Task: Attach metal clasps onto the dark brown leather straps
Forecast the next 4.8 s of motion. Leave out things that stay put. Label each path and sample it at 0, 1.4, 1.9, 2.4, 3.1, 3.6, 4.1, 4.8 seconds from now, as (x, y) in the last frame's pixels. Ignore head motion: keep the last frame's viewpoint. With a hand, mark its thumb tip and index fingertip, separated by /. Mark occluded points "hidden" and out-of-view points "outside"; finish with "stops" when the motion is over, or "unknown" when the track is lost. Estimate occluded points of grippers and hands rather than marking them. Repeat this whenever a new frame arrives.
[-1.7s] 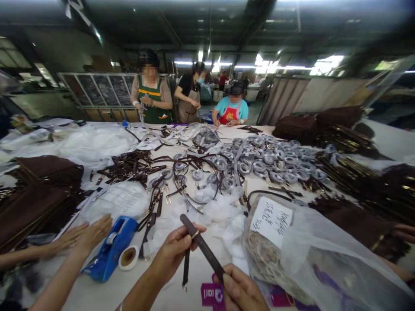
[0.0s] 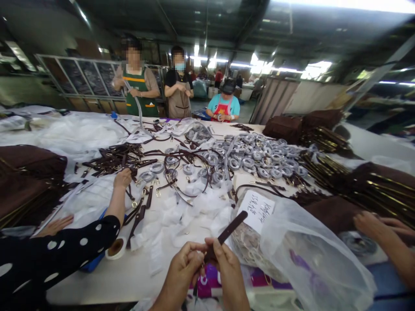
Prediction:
long dark brown leather strap with buckle: (198, 272) (201, 250) (203, 253) (202, 268) (201, 294) (216, 292) (211, 286) (205, 278)
short dark brown strap with holes: (227, 232) (224, 229) (220, 233) (188, 259) (196, 248) (193, 267) outside (218, 277)
left hand: (204, 252)/(206, 250) (209, 245)/(207, 246) (209, 248)/(207, 251) (209, 253)/(209, 264) (203, 282)/(208, 281) (218, 295)/(219, 281) outside/(229, 277) (216, 295)/(216, 281)
right hand: (215, 241)/(207, 241) (216, 238)/(207, 236) (212, 245)/(206, 241) (206, 258)/(200, 247) (210, 277)/(204, 292) (226, 283)/(219, 270) (210, 300)/(205, 295) (228, 270)/(236, 287)

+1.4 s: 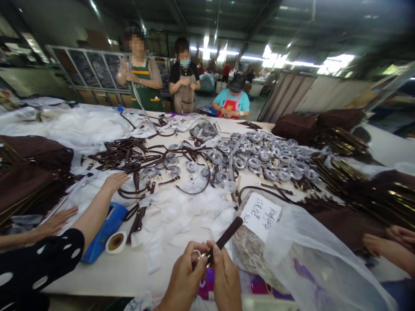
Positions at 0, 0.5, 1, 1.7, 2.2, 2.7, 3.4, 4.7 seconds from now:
long dark brown leather strap with buckle: (200, 258) (202, 261) (200, 277) (196, 308) (213, 308) (208, 299) (202, 289) (196, 310)
short dark brown strap with holes: (226, 237) (221, 240) (185, 268) (194, 255) (190, 277) outside (216, 289) outside
left hand: (208, 253)/(206, 253) (208, 256)/(206, 258) (208, 263)/(207, 274) (200, 295)/(205, 294) outside/(217, 296) outside/(228, 293) (214, 310)/(214, 294) outside/(208, 308)
right hand: (216, 248)/(207, 243) (212, 254)/(206, 247) (205, 269)/(198, 254) (207, 290)/(201, 304) (225, 298)/(217, 281) outside (227, 283)/(235, 302) (216, 308)/outside

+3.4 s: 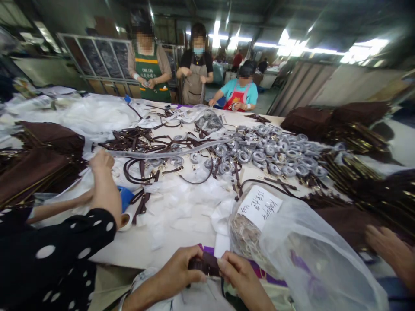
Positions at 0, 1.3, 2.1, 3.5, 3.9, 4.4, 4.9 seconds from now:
long dark brown leather strap with buckle: (196, 263) (190, 280) (189, 283) (181, 258) (180, 257) (178, 267) (182, 248)
short dark brown strap with holes: (210, 264) (199, 284) (195, 286) (198, 258) (196, 262) (201, 262) (199, 255)
left hand: (206, 281)/(207, 268) (197, 296)/(202, 280) (201, 304)/(198, 286) (190, 261)/(194, 258) (189, 263)/(186, 257) (190, 259)/(186, 262) (177, 240)/(176, 244)
right hand: (220, 260)/(226, 277) (209, 280)/(212, 297) (201, 285)/(206, 302) (197, 275)/(199, 249) (195, 271)/(190, 256) (200, 271)/(196, 257) (206, 266)/(204, 258)

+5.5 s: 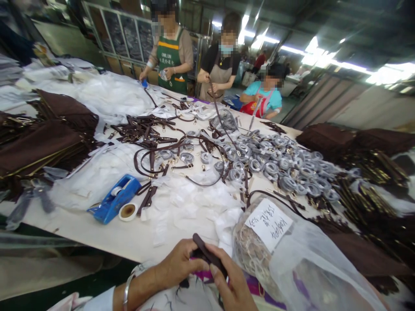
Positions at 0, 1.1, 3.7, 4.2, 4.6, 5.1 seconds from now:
long dark brown leather strap with buckle: (195, 256) (181, 275) (167, 176) (176, 139) stops
short dark brown strap with holes: (209, 254) (193, 263) hidden hidden hidden hidden
curved dark brown strap with gold clasp: (207, 185) (207, 185) (207, 185) (207, 185) (207, 184) (208, 155)
left hand: (210, 269)/(212, 262) (195, 273)/(198, 260) (158, 167)/(161, 170) (173, 148)/(170, 142) (195, 185)/(201, 183) (196, 165)/(198, 166)
right hand: (215, 267)/(208, 247) (198, 262)/(202, 272) unknown

